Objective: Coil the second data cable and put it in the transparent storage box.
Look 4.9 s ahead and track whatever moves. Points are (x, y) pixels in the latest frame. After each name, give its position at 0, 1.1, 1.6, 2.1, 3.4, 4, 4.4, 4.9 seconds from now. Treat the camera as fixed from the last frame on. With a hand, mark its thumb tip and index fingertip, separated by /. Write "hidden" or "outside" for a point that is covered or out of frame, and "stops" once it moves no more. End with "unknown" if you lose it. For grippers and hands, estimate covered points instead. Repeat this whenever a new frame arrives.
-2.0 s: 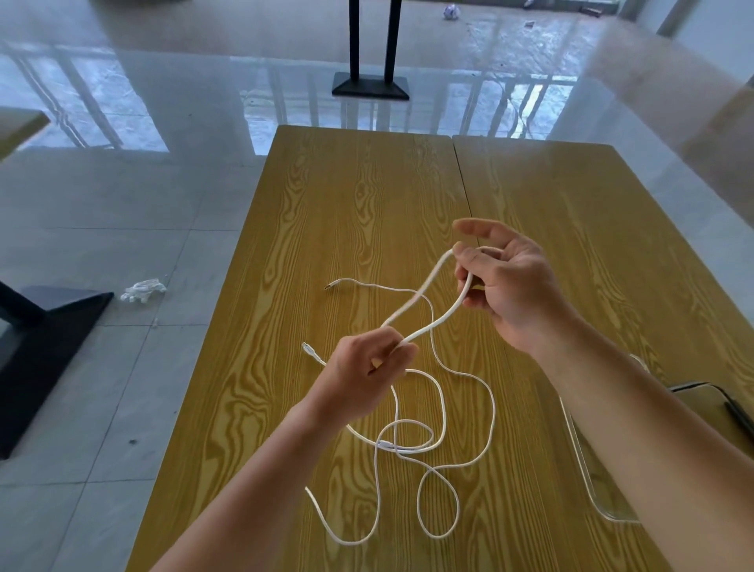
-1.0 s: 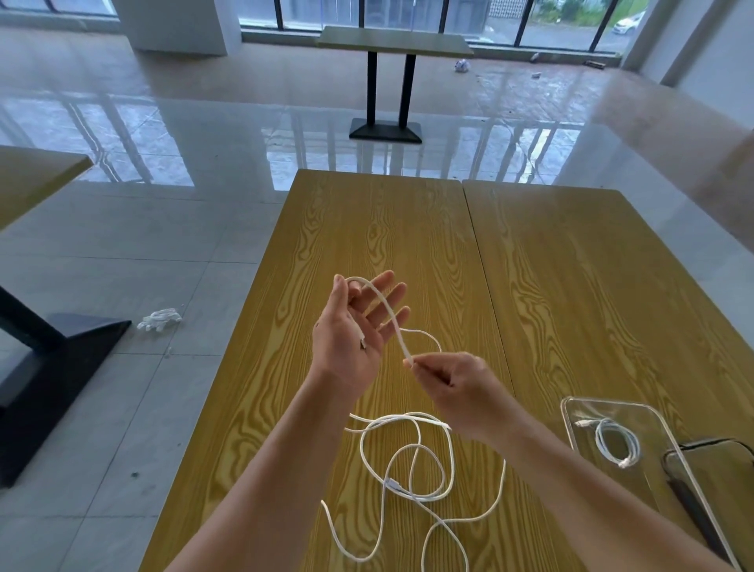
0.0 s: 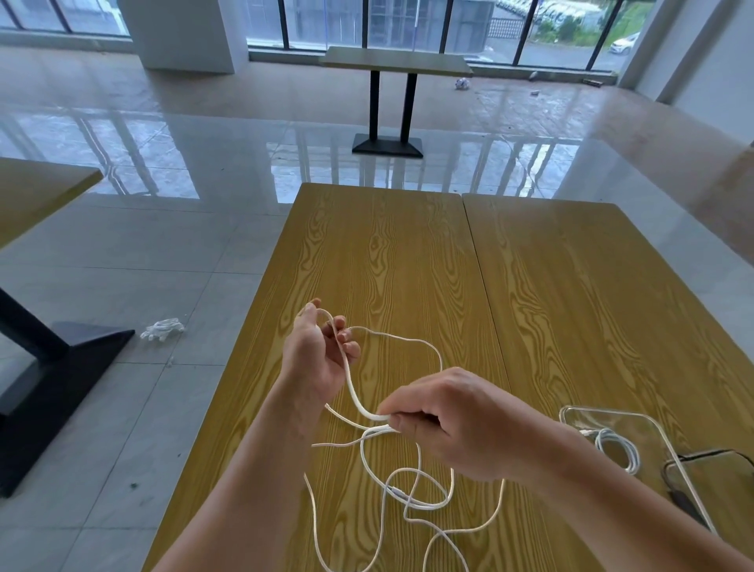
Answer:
thick white data cable: (368, 414) (393, 392) (384, 308) (368, 353) (399, 379) (354, 341) (336, 334) (334, 333)
left hand: (314, 308)/(331, 307) (394, 328)/(421, 342) (309, 305)/(346, 302) (309, 316)/(339, 308) (414, 331)/(432, 349) (330, 307)/(368, 324) (299, 310)/(333, 309) (295, 307)/(325, 296)
right hand: (387, 412)/(372, 412) (406, 328)/(403, 324) (459, 308)/(445, 304) (402, 373)/(393, 377) (412, 324)/(416, 336) (439, 327)/(433, 328) (452, 321)/(441, 318) (433, 358)/(422, 357)

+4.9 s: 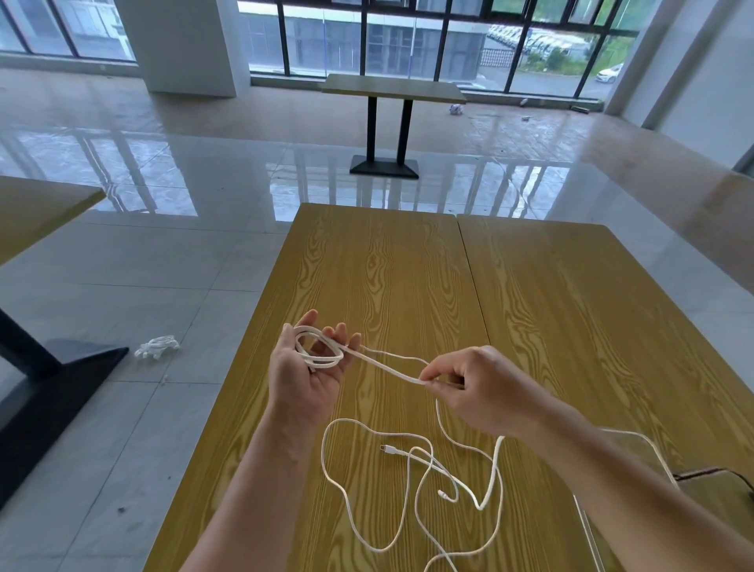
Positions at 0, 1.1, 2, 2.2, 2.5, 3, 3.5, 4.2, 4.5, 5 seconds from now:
thick white data cable: (332, 351) (381, 385) (339, 366) (349, 356) (350, 350) (319, 358) (369, 374) (377, 391) (348, 366) (352, 351)
left hand: (294, 325)/(324, 315) (386, 338)/(421, 366) (332, 327)/(364, 338) (332, 324)/(361, 319) (328, 321)/(350, 315) (290, 319)/(314, 313) (371, 322)/(404, 334) (395, 348)/(411, 373) (346, 324)/(371, 338) (335, 319)/(357, 320)
right hand: (429, 376)/(418, 375) (422, 328)/(417, 336) (465, 321)/(451, 318) (440, 333)/(425, 329) (418, 368)/(404, 368) (405, 388)/(394, 390) (401, 337)/(393, 346) (413, 338)/(416, 343) (431, 331)/(421, 331) (404, 358)/(390, 353)

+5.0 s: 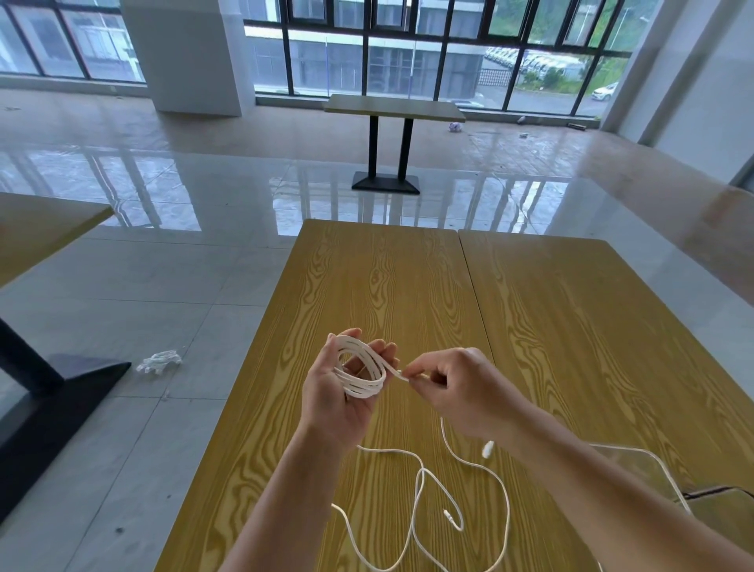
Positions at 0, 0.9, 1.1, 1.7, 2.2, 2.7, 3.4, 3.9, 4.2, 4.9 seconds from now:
thick white data cable: (359, 367) (354, 393) (379, 401) (401, 424) (402, 400) (399, 389) (407, 388) (404, 390) (399, 391) (379, 382)
left hand: (343, 336)/(364, 336) (344, 342)/(370, 353) (388, 353)/(405, 379) (435, 387)/(446, 411) (409, 376)/(432, 361) (400, 369)/(426, 355) (400, 370)/(427, 356) (408, 374)/(420, 364) (398, 380)/(413, 370) (370, 366)/(380, 349)
right hand: (411, 374)/(398, 368) (396, 371)/(382, 370) (391, 363)/(377, 360) (413, 364)/(409, 365) (442, 351)/(430, 343) (439, 361)/(439, 365) (431, 366)/(427, 372) (427, 382)/(411, 383) (434, 388)/(419, 377) (426, 415)/(422, 423)

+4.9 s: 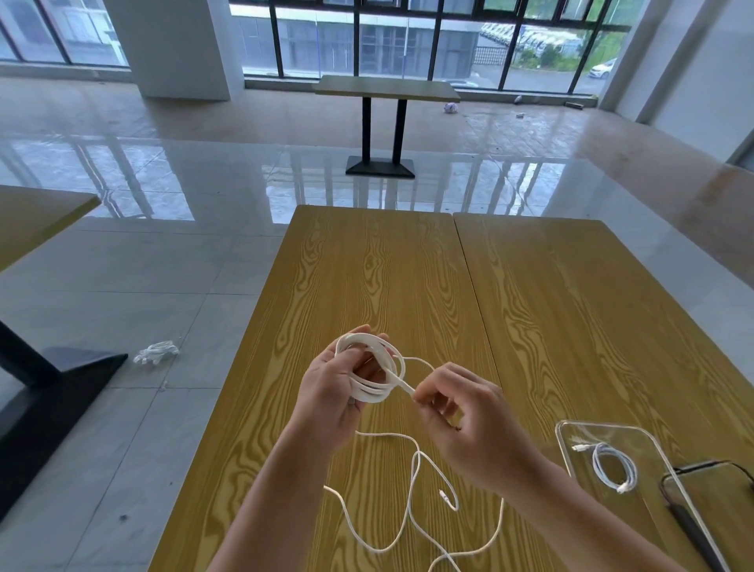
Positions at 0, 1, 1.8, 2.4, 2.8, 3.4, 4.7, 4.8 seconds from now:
thick white data cable: (370, 368) (412, 374) (421, 383) (437, 404) (476, 432) (565, 478) (574, 491) (572, 486)
left hand: (361, 352)/(371, 334) (373, 358)/(395, 352) (402, 366)/(403, 362) (424, 379)/(418, 360) (455, 401)/(459, 388) (559, 450)/(565, 445) (577, 451)/(579, 462) (572, 446)/(575, 460)
right hand: (417, 399)/(413, 408) (423, 372)/(431, 362) (431, 378)/(433, 356) (450, 382)/(439, 383) (492, 411)/(481, 409) (593, 471)/(585, 449) (594, 509)/(603, 504) (592, 511)/(600, 502)

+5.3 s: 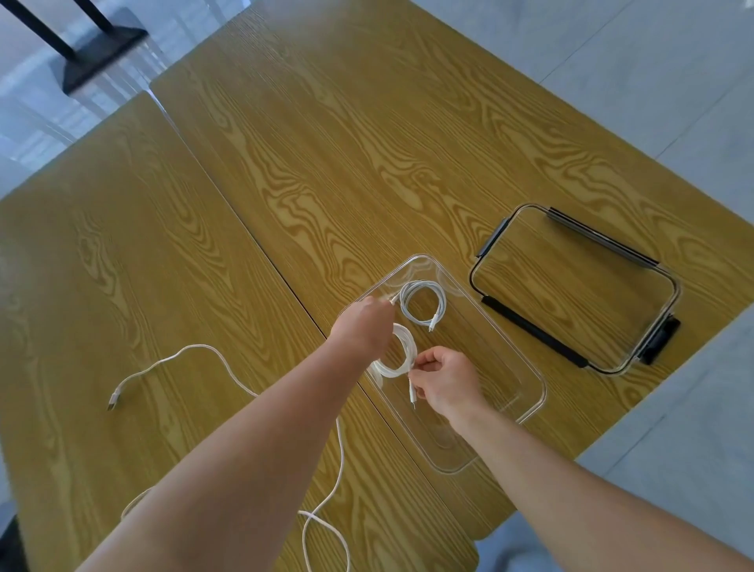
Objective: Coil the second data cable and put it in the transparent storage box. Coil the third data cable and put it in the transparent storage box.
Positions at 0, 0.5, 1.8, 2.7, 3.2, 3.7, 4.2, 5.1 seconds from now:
thin white data cable: (341, 472) (341, 472) (341, 472) (341, 472) (341, 472) (355, 493) (337, 503) (307, 524)
left hand: (364, 324)/(376, 336) (363, 320)/(371, 328) (126, 550)/(154, 535) (113, 525)/(125, 516) (116, 439)/(128, 434) (153, 377)/(170, 376) (100, 381)/(115, 378) outside/(25, 470)
right hand: (410, 374)/(412, 366) (416, 370)/(407, 375) (297, 416)/(286, 432) (251, 419)/(253, 431) (208, 371)/(225, 359) (187, 365)/(187, 383) (167, 434)/(170, 450) (127, 531)/(131, 549)

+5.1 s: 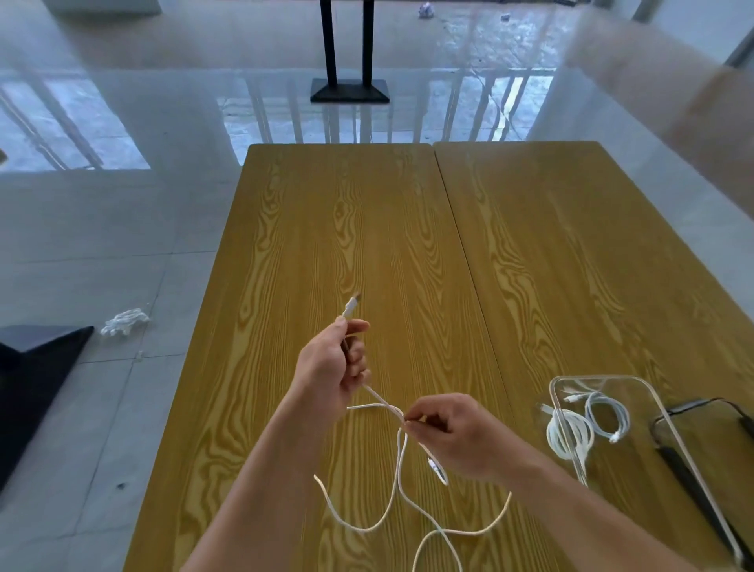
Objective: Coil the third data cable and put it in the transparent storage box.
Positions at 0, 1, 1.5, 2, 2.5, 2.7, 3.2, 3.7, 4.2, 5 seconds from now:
thin white data cable: (439, 530) (449, 568) outside (450, 571) (518, 550) (509, 544) (510, 525) (508, 511) (503, 505) (491, 510)
left hand: (343, 320)/(369, 330) (359, 350)/(404, 384) (335, 332)/(358, 375) (335, 331)/(358, 341) (278, 312)/(305, 327) (301, 306)/(336, 317) (391, 340)/(418, 340) (354, 347)/(395, 369) (294, 331)/(338, 318) (249, 325)/(282, 315)
right hand: (406, 422)/(404, 437) (438, 386)/(436, 413) (441, 365)/(424, 363) (402, 422)/(378, 401) (377, 429)/(359, 423) (379, 387)/(360, 393) (386, 345)/(382, 353) (423, 326)/(411, 319) (405, 366)/(388, 359) (390, 427)/(379, 433)

